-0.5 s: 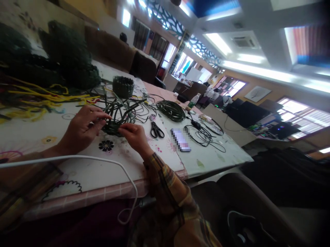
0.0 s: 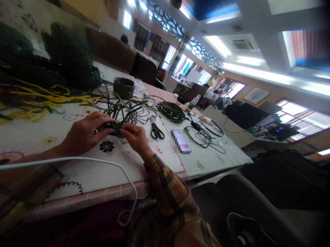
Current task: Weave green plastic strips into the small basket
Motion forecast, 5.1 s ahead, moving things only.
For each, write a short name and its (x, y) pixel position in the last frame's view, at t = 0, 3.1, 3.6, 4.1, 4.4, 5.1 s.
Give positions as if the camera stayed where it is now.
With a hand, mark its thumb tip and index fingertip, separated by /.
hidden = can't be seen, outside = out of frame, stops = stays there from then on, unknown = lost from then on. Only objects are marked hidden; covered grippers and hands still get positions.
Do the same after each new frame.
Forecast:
unfinished green woven basket: (117, 123) hidden hidden (93, 107) (96, 107) (102, 115)
long thin green plastic strip: (119, 129) (163, 89) (174, 61) outside (111, 107) (115, 122)
right hand: (119, 130)/(119, 133) (165, 90)/(163, 92) unknown

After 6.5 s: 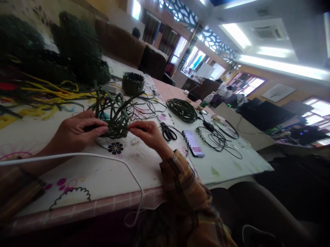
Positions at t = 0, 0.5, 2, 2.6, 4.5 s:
unfinished green woven basket: (113, 122) (115, 125) (120, 128) (120, 124) (113, 120)
left hand: (107, 128)/(108, 127) (108, 129)/(109, 129) (110, 134)/(113, 131) (112, 134)/(110, 126) (107, 130)/(102, 121)
right hand: (129, 130)/(127, 131) (130, 131)/(129, 132) (135, 132)/(134, 134) (132, 126)/(132, 129) (123, 132)/(119, 121)

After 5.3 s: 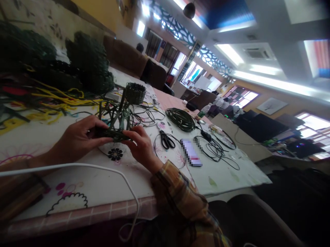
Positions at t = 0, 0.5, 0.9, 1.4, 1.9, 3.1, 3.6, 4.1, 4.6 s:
unfinished green woven basket: (115, 128) (116, 129) (116, 130) (117, 130) stops
left hand: (111, 138)/(106, 129) (113, 141)/(111, 133) (115, 143)/(114, 135) (115, 143)/(112, 134) (116, 143)/(112, 134) (117, 145)/(114, 136) (119, 148)/(116, 139) (120, 148)/(116, 140) (118, 146)/(115, 138)
right hand: (123, 139)/(121, 133) (127, 138)/(123, 137) (128, 139)/(119, 137) (131, 137)/(122, 138) (131, 136)/(123, 136) (123, 138)/(121, 142) (126, 138)/(126, 145) (126, 138)/(127, 148) (123, 138)/(123, 145)

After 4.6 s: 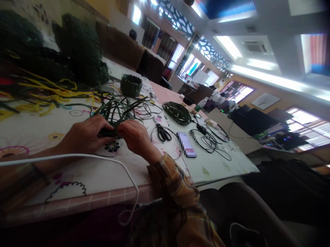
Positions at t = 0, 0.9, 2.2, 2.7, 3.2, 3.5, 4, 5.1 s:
unfinished green woven basket: (112, 124) (114, 125) (104, 127) (104, 129) (108, 135) (111, 135) (116, 138) (112, 132)
long thin green plastic strip: (117, 130) (118, 129) (103, 114) (105, 119) (108, 125) (112, 125) (118, 131) (122, 135)
left hand: (114, 137)/(111, 130) (114, 136)/(114, 131) (96, 124)/(104, 123) (97, 124)/(105, 124) (100, 132)/(108, 131) (101, 132)/(113, 128) (107, 137)/(116, 134) (110, 139)/(118, 135)
right hand: (119, 130)/(119, 136) (121, 128)/(119, 134) (107, 116)/(107, 121) (106, 118)/(113, 125) (111, 124)/(116, 132) (114, 124)/(117, 130) (120, 129)/(120, 134) (126, 136)/(125, 141)

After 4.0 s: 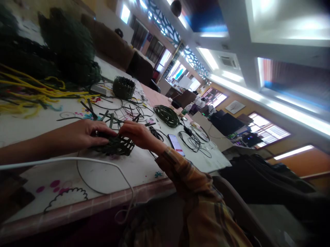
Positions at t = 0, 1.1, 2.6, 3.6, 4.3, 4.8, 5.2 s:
unfinished green woven basket: (117, 142) (112, 136) (110, 129) (110, 129) (106, 123) stops
long thin green plastic strip: (119, 134) (122, 139) (118, 132) (118, 131) (107, 118) (108, 116) (111, 119)
left hand: (110, 141)/(116, 137) (111, 143)/(117, 139) (107, 133)/(111, 129) (107, 135)/(111, 129) (99, 127)/(104, 122) (98, 127)/(103, 120) (99, 128)/(98, 125)
right hand: (121, 133)/(121, 138) (125, 140)/(124, 144) (117, 129)/(123, 133) (117, 131)/(119, 134) (106, 114)/(108, 119) (106, 113)/(109, 119) (111, 115)/(113, 122)

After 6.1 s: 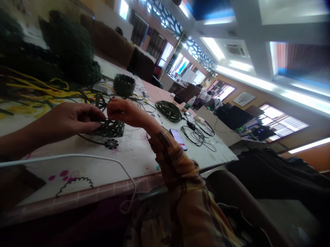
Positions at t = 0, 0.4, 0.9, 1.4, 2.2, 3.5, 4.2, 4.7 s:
unfinished green woven basket: (109, 126) (107, 128) (107, 126) (115, 129) (116, 131) (116, 123) (110, 126) (110, 127)
long thin green plastic strip: (107, 117) (106, 119) (111, 123) (126, 128) (124, 133) (120, 143) (125, 132) (125, 129)
left hand: (102, 124)/(102, 118) (101, 124)/(104, 122) (104, 123)/(103, 120) (106, 130)/(107, 123) (110, 139)/(109, 131) (106, 135)/(103, 127) (106, 135)/(103, 126) (102, 132)/(100, 125)
right hand: (107, 115)/(111, 120) (106, 118)/(112, 121) (115, 118)/(114, 125) (127, 126)/(128, 130) (123, 132)/(130, 130) (118, 145)/(121, 148) (124, 132)/(128, 137) (126, 131)/(124, 129)

